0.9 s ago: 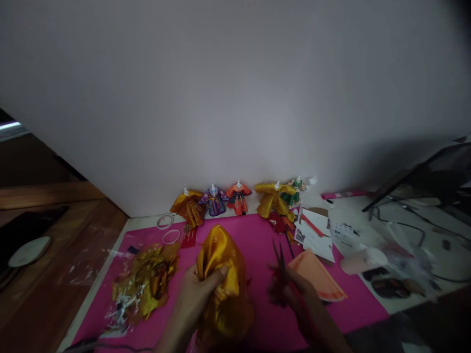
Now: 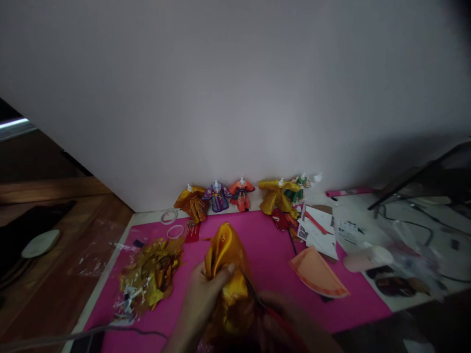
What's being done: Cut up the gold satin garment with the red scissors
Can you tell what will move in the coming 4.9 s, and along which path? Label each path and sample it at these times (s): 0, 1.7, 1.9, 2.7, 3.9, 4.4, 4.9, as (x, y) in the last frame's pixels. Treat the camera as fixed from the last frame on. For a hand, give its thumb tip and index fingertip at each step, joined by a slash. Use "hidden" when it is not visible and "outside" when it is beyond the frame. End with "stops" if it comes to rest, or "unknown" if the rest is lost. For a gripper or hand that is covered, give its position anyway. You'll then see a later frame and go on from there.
red-handled scissors: (263, 306) hidden hidden (254, 299) (256, 306) stops
left hand: (236, 264)/(231, 266) (234, 262)/(230, 266) (234, 263)/(230, 267) (229, 262)/(225, 267) (228, 265)/(226, 269) (226, 267)/(223, 275) (225, 266)/(224, 273)

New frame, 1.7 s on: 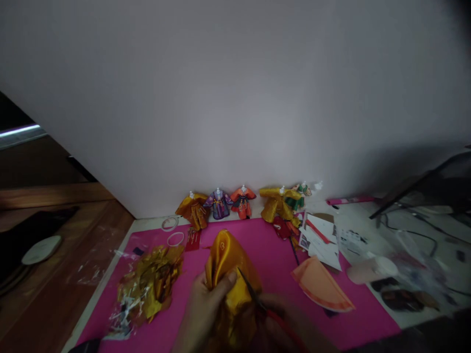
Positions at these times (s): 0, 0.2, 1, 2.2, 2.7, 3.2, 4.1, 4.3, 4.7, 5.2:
left hand: (239, 271)/(234, 275) (238, 272)/(233, 276) (233, 271)/(229, 276) (232, 274)/(231, 279) (230, 277)/(228, 284) (229, 275)/(228, 282) (237, 280)/(235, 284) (238, 281)/(236, 288) (238, 280)/(236, 287) (234, 275)/(232, 286)

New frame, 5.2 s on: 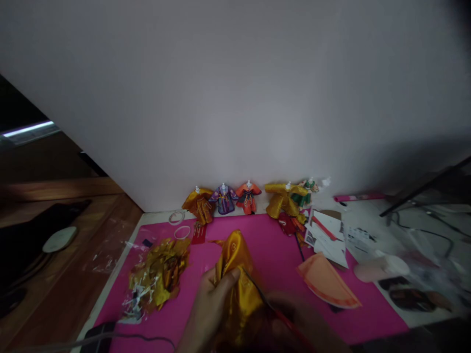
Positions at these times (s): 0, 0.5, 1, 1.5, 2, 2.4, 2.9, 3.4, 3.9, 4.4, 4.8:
right hand: (266, 325)/(243, 313) (265, 327)/(243, 317) (266, 323)/(243, 315) (267, 324)/(246, 316) (267, 338)/(244, 317) (264, 337)/(245, 311) (265, 332)/(245, 314) (265, 331)/(244, 316) (266, 321)/(246, 311) (264, 318)/(245, 314) (266, 322)/(246, 315)

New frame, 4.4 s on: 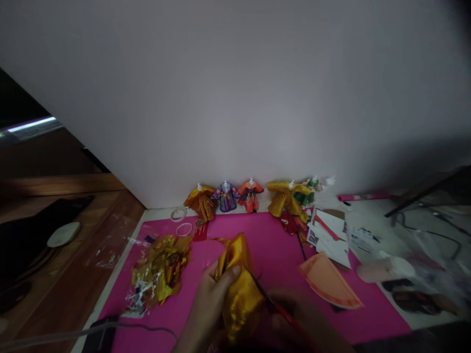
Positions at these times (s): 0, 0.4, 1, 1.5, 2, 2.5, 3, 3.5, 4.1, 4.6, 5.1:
left hand: (243, 265)/(238, 270) (243, 266)/(237, 271) (245, 266)/(238, 272) (245, 268)/(240, 273) (252, 275)/(246, 280) (254, 277)/(247, 281) (251, 273)/(246, 277) (247, 275)/(243, 278) (248, 277)/(241, 279) (249, 278)/(242, 277) (251, 281)/(244, 283)
right hand: (269, 321)/(248, 315) (271, 325)/(250, 316) (270, 326)/(250, 319) (270, 329)/(252, 318) (268, 327)/(252, 319) (268, 333)/(251, 321) (269, 325)/(247, 318) (270, 326)/(251, 323) (277, 333)/(251, 323) (277, 332)/(254, 325) (265, 333)/(251, 320)

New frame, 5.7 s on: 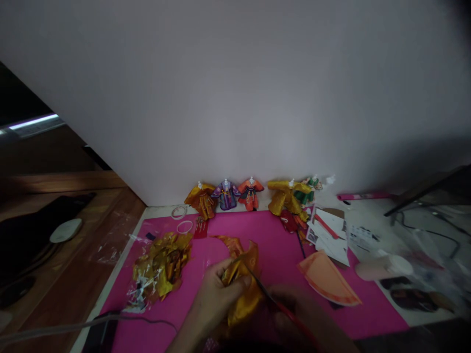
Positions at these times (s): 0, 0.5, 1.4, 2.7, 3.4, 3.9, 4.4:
left hand: (252, 279)/(248, 278) (247, 271)/(241, 276) (240, 264)/(232, 274) (240, 264)/(235, 274) (240, 264)/(235, 273) (240, 263)/(233, 274) (245, 265)/(237, 276)
right hand: (261, 320)/(251, 315) (265, 322)/(252, 317) (266, 329)/(254, 320) (274, 330)/(257, 325) (275, 322)/(255, 315) (274, 329)/(260, 328) unknown

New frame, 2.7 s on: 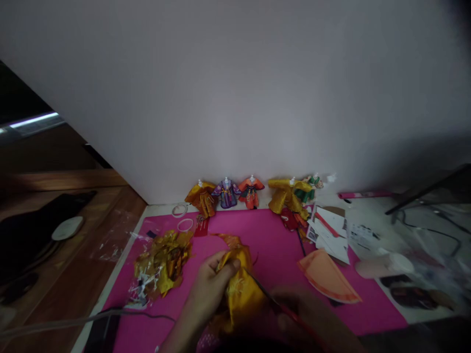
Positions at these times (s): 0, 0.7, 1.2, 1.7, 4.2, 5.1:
gold satin garment: (241, 287) (241, 287) (241, 286) (243, 289) (253, 280) (255, 285)
red-handled scissors: (275, 302) (276, 300) (277, 301) hidden (299, 251) (288, 263)
right hand: (274, 326)/(257, 321) (275, 318)/(255, 312) (274, 325)/(260, 324) unknown

